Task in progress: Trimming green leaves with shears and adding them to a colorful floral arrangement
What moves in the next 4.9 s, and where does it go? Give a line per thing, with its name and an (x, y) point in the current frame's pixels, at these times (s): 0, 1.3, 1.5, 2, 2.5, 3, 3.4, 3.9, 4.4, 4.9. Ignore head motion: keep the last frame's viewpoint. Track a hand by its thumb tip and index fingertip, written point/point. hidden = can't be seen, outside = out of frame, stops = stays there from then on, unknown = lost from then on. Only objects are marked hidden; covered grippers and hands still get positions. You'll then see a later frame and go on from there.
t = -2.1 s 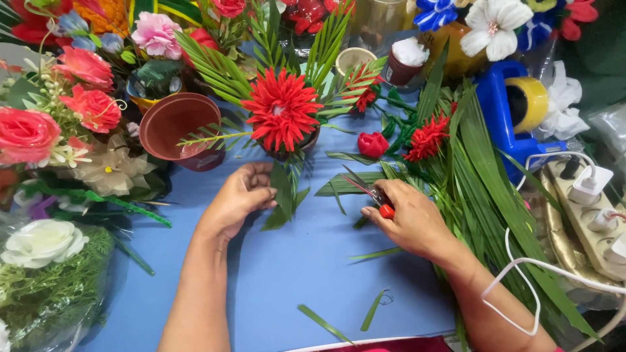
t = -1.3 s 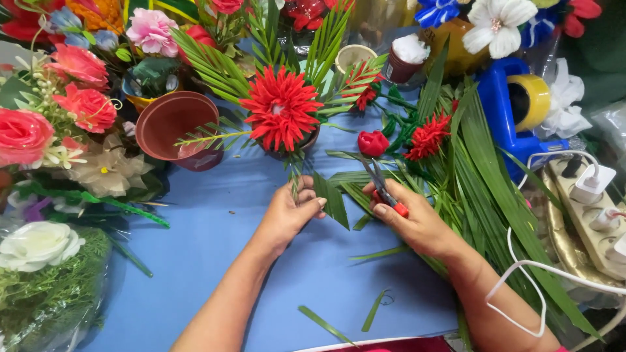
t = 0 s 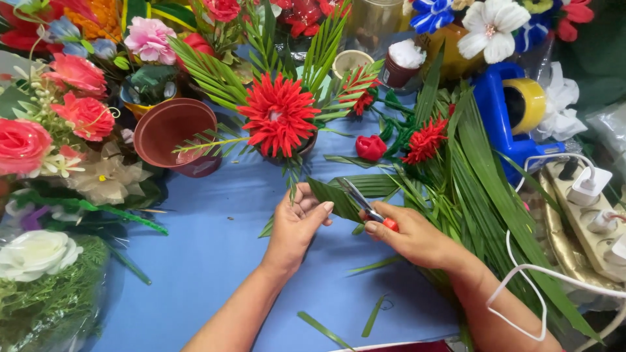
small diamond-cut green leaf piece: (335, 199) (337, 201) (337, 202) (338, 201) (350, 210) (353, 222) (338, 208) (330, 205) stops
left hand: (327, 205)/(322, 191) (332, 206)/(327, 194) (332, 206)/(327, 194) (331, 206)/(327, 193) (348, 218)/(345, 204) (356, 225)/(363, 200) (330, 203)/(328, 199) (325, 201)/(322, 196) (326, 199)/(323, 198) (326, 201)/(323, 203)
right hand: (364, 220)/(372, 229) (364, 227)/(364, 222) (363, 227)/(365, 222) (364, 225)/(370, 224) (365, 230)/(365, 225) (359, 235)/(359, 230) (363, 221)/(361, 224) (359, 234)/(357, 218) stops

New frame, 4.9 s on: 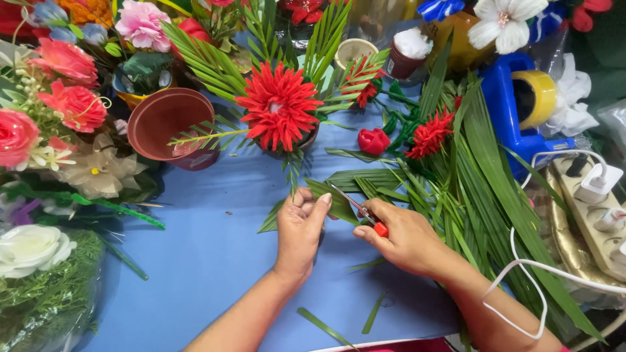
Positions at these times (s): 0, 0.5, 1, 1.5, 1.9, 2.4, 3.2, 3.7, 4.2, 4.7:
red-handled shears: (365, 212) (365, 213) (367, 211) (368, 210) (366, 211) (365, 209) (380, 199) (395, 189) (453, 156) (460, 163)
small diamond-cut green leaf piece: (333, 201) (333, 200) (332, 200) (333, 210) (344, 217) (342, 218) (292, 211) (272, 221) stops
left hand: (327, 197)/(324, 199) (327, 196)/(324, 199) (327, 196)/(326, 197) (328, 199)/(330, 201) (336, 206)/(341, 206) (335, 207)/(341, 208) (288, 194)/(294, 190) (255, 187)/(260, 178) (273, 199)/(279, 186) (271, 208)/(270, 186)
right hand: (357, 228)/(359, 212) (357, 227)/(361, 217) (358, 225)/(368, 219) (359, 225)/(362, 213) (359, 225)/(363, 215) (357, 223)/(362, 219) (371, 209)/(363, 201) (400, 191)/(368, 190) (482, 144)/(422, 145) (500, 152)/(425, 156)

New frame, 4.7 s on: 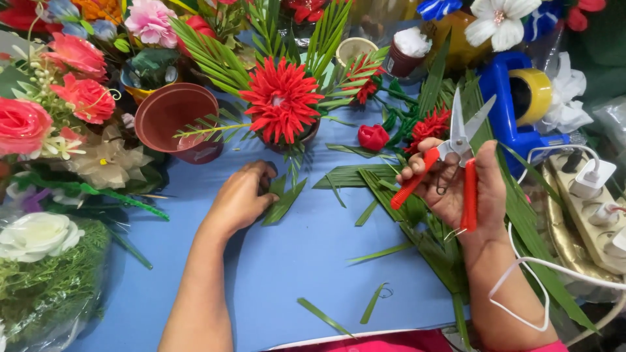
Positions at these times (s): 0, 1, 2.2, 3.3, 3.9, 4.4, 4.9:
red-handled shears: (456, 154) (457, 145) (419, 158) (448, 154) (385, 194) (390, 198) (394, 189)
long broad green palm leaf strip: (352, 176) (352, 176) (366, 140) (399, 159) (352, 152) (350, 150) (374, 138)
left hand: (273, 200)/(272, 180) (317, 205)/(318, 196) (344, 202)/(341, 170) (358, 207)/(355, 173) (351, 194)/(347, 182) (352, 190)/(346, 176) (369, 181)/(365, 164)
right hand: (494, 143)/(422, 148) (479, 133)/(431, 133) (424, 153)/(395, 152) (414, 161)/(423, 150) (374, 204)/(379, 214) (380, 207)/(382, 207) (381, 196)/(387, 201)

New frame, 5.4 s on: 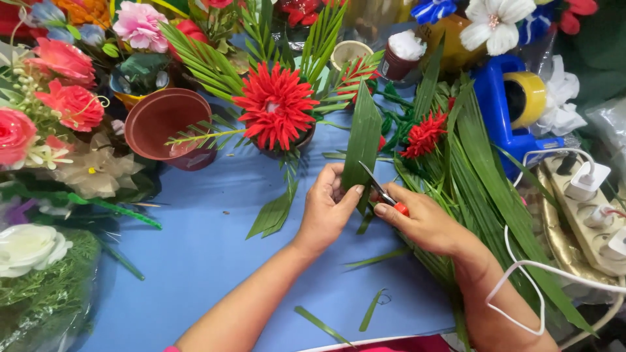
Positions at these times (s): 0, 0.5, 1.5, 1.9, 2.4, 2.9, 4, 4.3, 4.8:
red-handled shears: (385, 198) (380, 195) (379, 194) (378, 195) (377, 195) (376, 196) (396, 187) (393, 188) (387, 190)
long broad green palm leaf strip: (363, 143) (356, 144) (351, 147) (361, 151) (359, 154) (364, 163) (350, 152) stops
wide diamond-cut green leaf piece: hidden hidden hidden hidden hidden hidden (364, 195) (371, 199) (353, 179)
left hand: (364, 186)/(361, 170) (357, 185)/(353, 168) (345, 176)/(349, 171) (356, 183)/(360, 179) (343, 174)/(354, 178) (350, 183)/(356, 187) (358, 188)/(368, 166) (375, 196)/(377, 186) (343, 178)/(340, 177)
right hand: (373, 206)/(371, 204) (368, 202)/(378, 211) (371, 204)/(382, 209) (371, 203)/(377, 209) (369, 203)/(376, 210) (370, 203)/(376, 213) (372, 206)/(365, 196) (368, 209)/(360, 198) (375, 200)/(373, 211)

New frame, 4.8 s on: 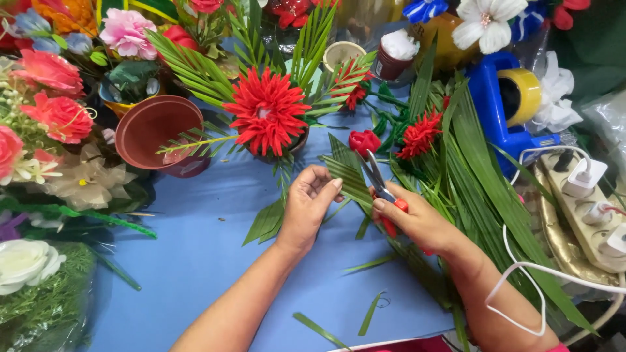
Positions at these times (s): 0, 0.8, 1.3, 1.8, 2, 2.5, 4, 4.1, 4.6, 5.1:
red-handled shears: (383, 193) (376, 198) (376, 199) (373, 200) (374, 200) (375, 199) (388, 195) (387, 195) (387, 195) (379, 194)
wide diamond-cut green leaf piece: (349, 182) (347, 184) (347, 185) (346, 185) (346, 185) (347, 185) (359, 197) (359, 205) (370, 215) (345, 172)
left hand: (339, 181)/(336, 180) (338, 182)/(333, 186) (340, 181)/(332, 185) (339, 182)/(331, 185) (338, 181)/(331, 185) (338, 181)/(330, 184) (354, 202)/(368, 174) (356, 206)/(368, 184) (365, 216)/(368, 206) (344, 179)/(339, 174)
right hand: (371, 202)/(370, 214) (371, 209)/(374, 209) (370, 208)/(375, 213) (369, 210)/(372, 213) (367, 209)/(372, 214) (368, 209)/(374, 213) (370, 220)/(370, 221) (369, 220)/(367, 218) (369, 219)/(365, 216) (371, 204)/(365, 208)

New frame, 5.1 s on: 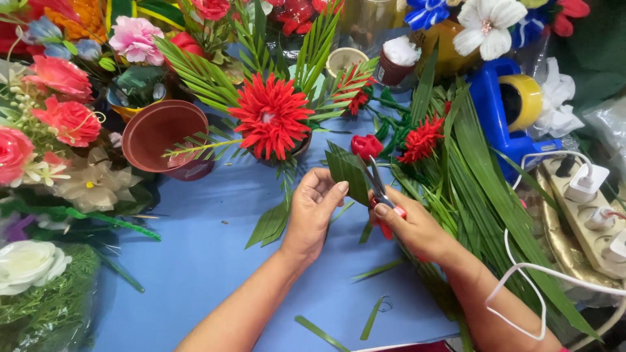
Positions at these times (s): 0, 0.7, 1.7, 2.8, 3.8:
wide diamond-cut green leaf piece: (347, 177) (349, 180) (345, 181) (345, 183) (355, 205)
left hand: (346, 183)/(341, 178) (347, 183)/(342, 179) (349, 185)/(341, 173) (348, 184)/(342, 173) (351, 203)/(357, 196)
right hand: (373, 209)/(367, 213) (371, 211)/(375, 219) (367, 211)/(374, 218) (374, 208)/(381, 212) (361, 222)/(382, 175)

